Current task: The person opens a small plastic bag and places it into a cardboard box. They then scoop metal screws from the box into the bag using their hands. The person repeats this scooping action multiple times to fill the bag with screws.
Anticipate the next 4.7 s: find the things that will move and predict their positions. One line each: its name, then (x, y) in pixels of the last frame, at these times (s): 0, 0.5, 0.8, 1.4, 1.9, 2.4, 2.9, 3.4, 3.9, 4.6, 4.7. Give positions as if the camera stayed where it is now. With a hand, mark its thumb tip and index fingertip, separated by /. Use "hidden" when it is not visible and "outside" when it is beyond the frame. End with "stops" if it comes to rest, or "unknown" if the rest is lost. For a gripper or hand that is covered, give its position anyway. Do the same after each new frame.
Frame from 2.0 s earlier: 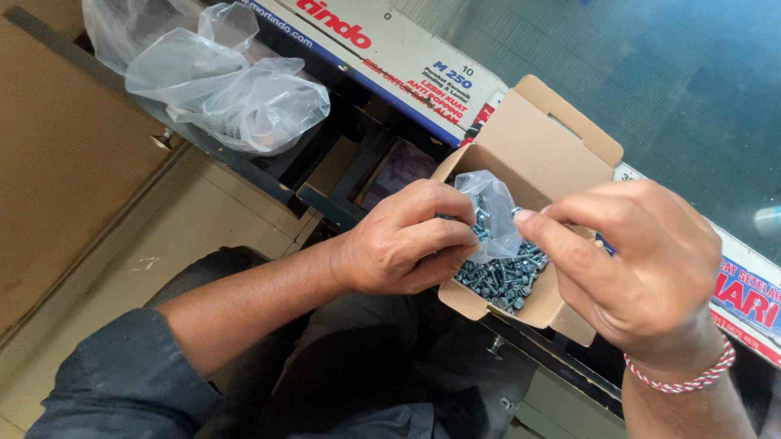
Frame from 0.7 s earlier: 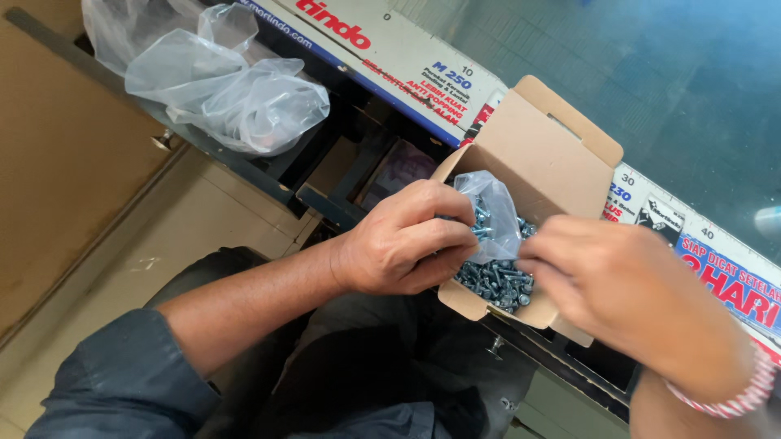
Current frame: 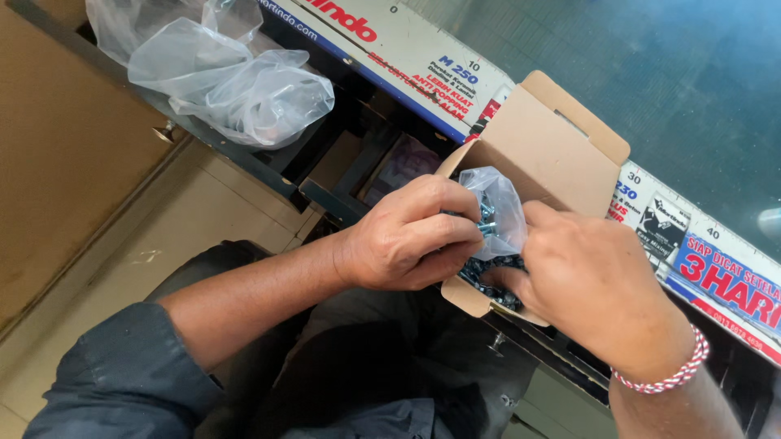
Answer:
pinch of metal screws: hidden hidden hidden hidden hidden hidden (538, 234) (525, 206) (538, 210) hidden hidden
right hand: (491, 278)/(521, 239) (512, 287)/(510, 287) (509, 282)/(518, 272) (532, 195)/(517, 183) (495, 290)/(526, 261) (508, 290)/(514, 293) (550, 244)/(561, 238) (542, 203)/(550, 204) (546, 209)/(553, 190) (540, 220)/(553, 228) (513, 281)/(530, 253)

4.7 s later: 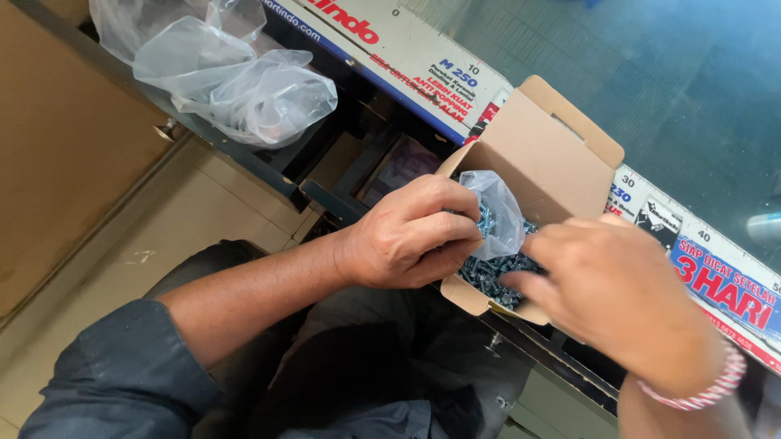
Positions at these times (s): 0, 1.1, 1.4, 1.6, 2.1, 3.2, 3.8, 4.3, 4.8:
small clear plastic bag with screws: (494, 216) (499, 216) (497, 216) (498, 219) (500, 216) (515, 224) (524, 221) (527, 226) (534, 219)
left hand: (470, 240)/(474, 236) (473, 239)/(476, 236) (475, 242)/(475, 235) (475, 241)/(476, 238) (489, 255)/(493, 253) (486, 212)/(487, 195) (497, 193)/(499, 166) (484, 178)/(528, 160) (513, 175)/(513, 158)
right hand: (512, 281)/(529, 254) (520, 282)/(526, 281) (527, 229)/(539, 190) (532, 200)/(547, 172) (503, 227)/(490, 184) (545, 205)/(550, 172) (544, 234)/(569, 199) (590, 200)/(594, 207) (603, 174)/(604, 144)

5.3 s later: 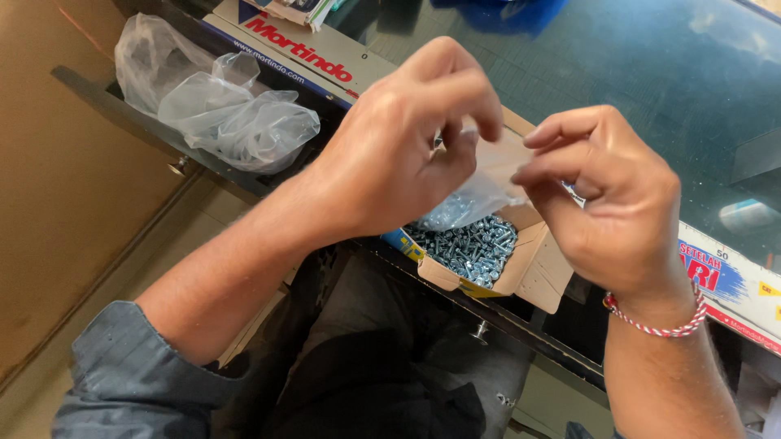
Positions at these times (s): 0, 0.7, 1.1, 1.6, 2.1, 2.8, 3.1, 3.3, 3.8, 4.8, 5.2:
small clear plastic bag with screws: (476, 189) (477, 204) (466, 209) (480, 196) (485, 189) (464, 200) (473, 199) (475, 202) (462, 196) (469, 196) (476, 171)
left hand: (458, 131)/(484, 138) (485, 171)/(471, 178) (495, 185)/(465, 189) (478, 162)/(453, 176) (494, 195)/(452, 188) (466, 173)/(475, 138) (466, 165)/(475, 145) (455, 162)/(486, 155) (460, 171)/(459, 162) (468, 192)/(471, 167) (435, 148)/(451, 125)
right hand: (528, 169)/(521, 180) (515, 199)/(527, 190) (476, 225)/(499, 198) (547, 169)/(542, 182) (495, 205)/(532, 192) (487, 197)/(505, 184) (518, 178)/(545, 171) (499, 208)/(524, 160) (507, 174)/(527, 174) (490, 188)/(497, 176) (497, 132)/(504, 124)

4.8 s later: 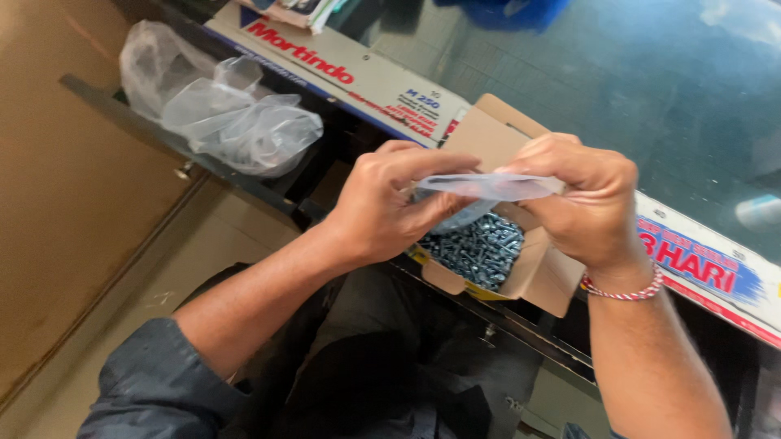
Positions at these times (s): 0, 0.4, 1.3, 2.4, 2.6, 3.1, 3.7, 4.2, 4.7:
small clear plastic bag with screws: (473, 198) (483, 173) (153, 2) (237, 120) (230, 124) stops
left hand: (471, 195)/(475, 169) (436, 152)/(453, 127) unknown
right hand: (494, 190)/(501, 178) (500, 133)/(508, 124) outside (278, 70)/(268, 84) (310, 82)/(314, 86) (489, 207)/(489, 205) (494, 232)/(501, 230) (633, 278)/(630, 275) outside

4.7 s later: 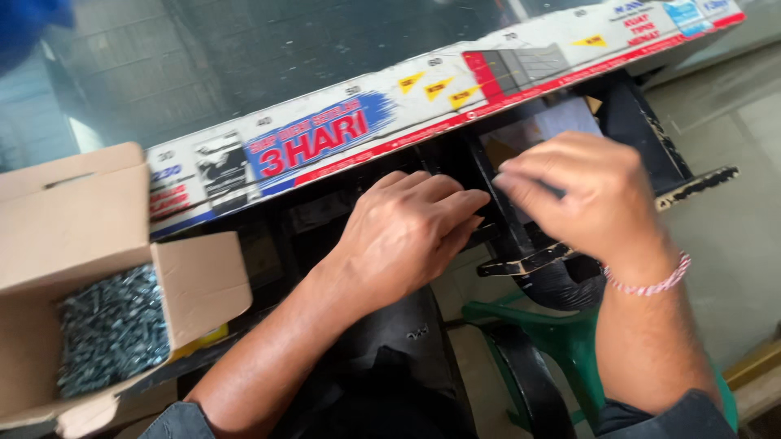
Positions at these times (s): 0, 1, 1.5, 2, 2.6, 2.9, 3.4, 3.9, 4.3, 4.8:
empty small clear plastic bag: hidden hidden (547, 153) (589, 143) (467, 138) (410, 173) (172, 307) outside outside outside
black drawer with chipped edge: (598, 183) (598, 183) (598, 183) (598, 183) (599, 172) (576, 156) (440, 277) (440, 277) hidden hidden
left hand: (475, 217)/(483, 200) (536, 204)/(519, 204) (538, 198)/(530, 175) (549, 127)/(524, 137) (436, 146)/(419, 162) (387, 196)/(379, 198) (133, 328)/(157, 315) outside outside outside
right hand: (499, 170)/(505, 172) (498, 119)/(519, 100) (566, 166)/(547, 172) (600, 119)/(611, 107) (551, 215)/(562, 153) (524, 176)/(536, 119) (337, 244)/(323, 162) outside outside outside

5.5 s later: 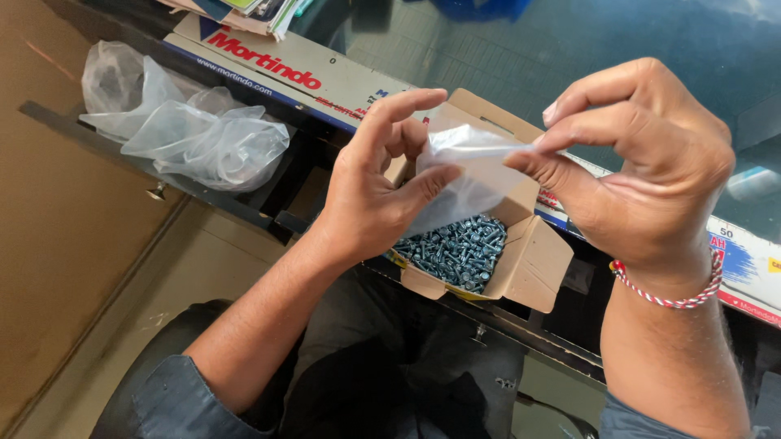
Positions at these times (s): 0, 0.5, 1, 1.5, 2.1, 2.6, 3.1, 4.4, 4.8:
empty small clear plastic bag: (466, 173) (477, 163) (472, 218) (466, 209) (444, 207) (518, 242) (473, 205) (481, 261) (503, 264)
left hand: (456, 169)/(441, 98) (449, 158)/(449, 80) (512, 157)/(467, 165) (435, 166)/(440, 168) (449, 136)/(396, 181) (490, 182)/(474, 156) (433, 153)/(404, 166) (478, 164)/(465, 172) (487, 174)/(473, 192)
right hand: (503, 146)/(543, 142) (515, 154)/(537, 141) (536, 235)/(562, 225) (507, 173)/(536, 186) (472, 190)/(484, 192) (537, 126)/(581, 168) (493, 188)/(524, 168) (573, 163)/(487, 173) (554, 202)/(550, 193)

